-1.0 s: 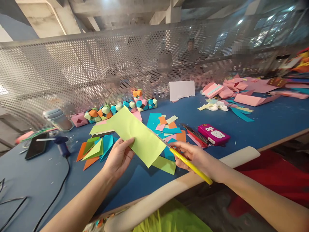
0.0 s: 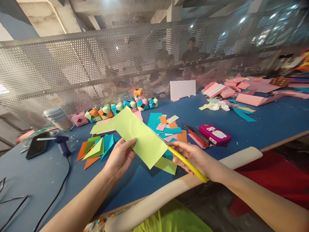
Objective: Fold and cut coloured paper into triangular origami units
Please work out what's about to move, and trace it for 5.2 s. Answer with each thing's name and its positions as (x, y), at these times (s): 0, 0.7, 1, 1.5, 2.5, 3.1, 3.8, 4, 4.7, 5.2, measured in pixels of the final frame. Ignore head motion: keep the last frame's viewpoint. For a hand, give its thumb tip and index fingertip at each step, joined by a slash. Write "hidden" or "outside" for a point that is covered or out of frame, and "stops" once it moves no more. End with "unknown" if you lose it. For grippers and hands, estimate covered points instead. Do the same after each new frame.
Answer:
light green paper sheet: (139, 136) (140, 137) (141, 138) (142, 140) (145, 143) (146, 144) (148, 148) (148, 148) (152, 153) (154, 155)
yellow-handled scissors: (180, 157) (180, 156) (179, 155) (176, 154) (175, 152) (174, 150) (173, 149) (172, 148) (172, 145) (171, 142)
left hand: (136, 138)/(135, 129) (137, 139)/(136, 130) (138, 140)/(138, 131) (139, 141)/(139, 133) (141, 144)/(142, 134) (144, 145)/(145, 136) (145, 147)/(147, 138) (146, 147)/(147, 138) (148, 150)/(151, 141) (151, 152)/(154, 145)
right hand: (168, 157)/(164, 148) (168, 158)/(164, 147) (166, 158)/(163, 147) (163, 159)/(161, 148) (163, 156)/(161, 145) (161, 152)/(159, 146) (160, 150)/(158, 145) (159, 151)/(157, 143) (159, 148)/(157, 143) (159, 146)/(156, 140)

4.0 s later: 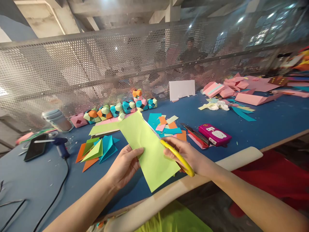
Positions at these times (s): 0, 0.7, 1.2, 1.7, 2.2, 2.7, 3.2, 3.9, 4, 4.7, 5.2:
light green paper sheet: (148, 150) (151, 154) (153, 157) (154, 158) (154, 153) (136, 139) (130, 136) (122, 132) (122, 132) (125, 136) (136, 137)
yellow-handled scissors: (171, 150) (171, 147) (170, 144) (170, 143) (170, 145) (165, 152) (169, 138) (178, 138) stops
left hand: (145, 148)/(147, 139) (148, 151)/(150, 142) (150, 154)/(153, 146) (151, 155)/(155, 147) (149, 152)/(151, 145) (134, 141)/(133, 134) (130, 140)/(127, 131) (124, 135)/(120, 128) (123, 135)/(120, 128) (125, 137)/(123, 130) (120, 136)/(120, 130)
right hand: (158, 152)/(156, 145) (158, 150)/(156, 144) (158, 148)/(155, 141) (158, 146)/(157, 141) (163, 145)/(162, 137) (160, 159)/(159, 144) (166, 143)/(168, 137) (164, 158)/(153, 151) (170, 143)/(165, 141) (141, 136)/(143, 133) (153, 139)/(153, 135)

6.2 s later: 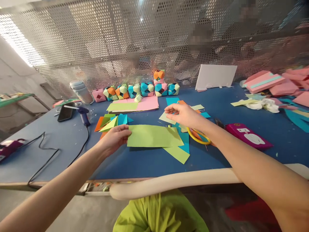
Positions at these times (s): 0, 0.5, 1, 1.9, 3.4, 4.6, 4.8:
light green paper sheet: (154, 136) (162, 141) (162, 143) (164, 150) (165, 150) (139, 122) (130, 131)
left hand: (135, 131)/(130, 130) (134, 131)/(138, 129) (134, 136)/(135, 137) (133, 137)/(136, 139) (136, 138)/(135, 140) (126, 123)/(126, 118) (121, 119)/(127, 121)
right hand: (165, 116)/(163, 113) (146, 128)/(145, 128) (149, 131)/(146, 131) (152, 141)/(147, 145) (157, 136)/(153, 140) (154, 119)/(156, 113) (155, 124)/(154, 119)

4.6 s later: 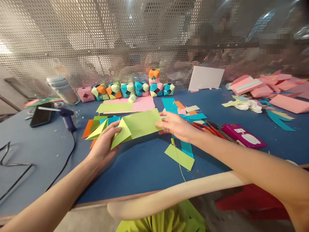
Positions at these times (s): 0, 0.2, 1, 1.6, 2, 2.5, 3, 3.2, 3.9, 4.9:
light green paper sheet: (138, 126) (129, 137) (158, 141) (164, 145) (167, 150) (168, 155) stops
left hand: (123, 128)/(123, 122) (118, 123)/(124, 125) (130, 135)/(128, 132) (133, 143)/(136, 140) (134, 144)/(135, 144) (134, 145)/(137, 146) stops
right hand: (155, 122)/(156, 115) (156, 128)/(154, 122) (147, 140)/(144, 132) (147, 138)/(148, 135) (149, 137)/(147, 139) (153, 146)/(151, 152) (154, 149)/(150, 154) (154, 149)/(151, 154) (154, 148)/(151, 151) (154, 146)/(154, 149)

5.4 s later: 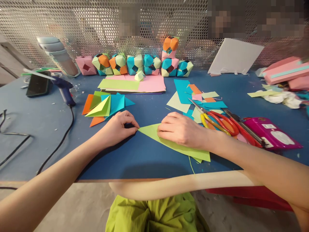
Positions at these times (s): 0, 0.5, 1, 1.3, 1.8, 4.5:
light green paper sheet: (176, 141) (175, 140) (173, 141) (168, 138) (159, 131) (161, 82)
yellow-handled scissors: (212, 120) (212, 120) (212, 120) (212, 120) (212, 120) (215, 105)
left hand: (138, 128)/(139, 130) (137, 125)/(138, 126) (139, 127)/(140, 131) (135, 125)/(138, 128) (155, 160)/(149, 134) (154, 94)/(154, 88)
right hand: (162, 132)/(161, 136) (169, 135)/(166, 140) (168, 136)/(159, 140) (171, 137)/(162, 142) (169, 141)/(163, 142) (215, 106)/(214, 97)

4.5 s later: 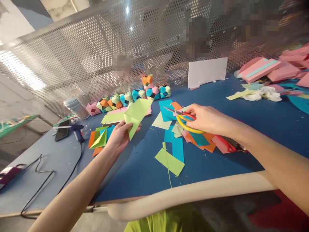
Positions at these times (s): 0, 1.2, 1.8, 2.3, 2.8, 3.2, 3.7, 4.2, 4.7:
light green paper sheet: (137, 114) (139, 118) (139, 118) (139, 117) (142, 119) (143, 119) (142, 122) (146, 121) (141, 139)
yellow-handled scissors: (185, 121) (170, 142) (170, 142) (170, 142) (169, 143) (169, 144) (168, 143) stops
left hand: (133, 123)/(133, 119) (135, 132)/(135, 127) (136, 132)/(136, 127) (136, 131)/(135, 127) (138, 133)/(139, 129) (139, 133)/(140, 129) (140, 134)/(141, 129) (143, 137)/(145, 131) (144, 138)/(147, 133)
right hand: (184, 122)/(183, 114) (159, 146)/(157, 139) (158, 147)/(156, 139) (159, 148)/(158, 141) (159, 150)/(156, 139) (159, 148)/(155, 139) (158, 150)/(156, 142) (158, 151)/(154, 140) (155, 152)/(152, 141)

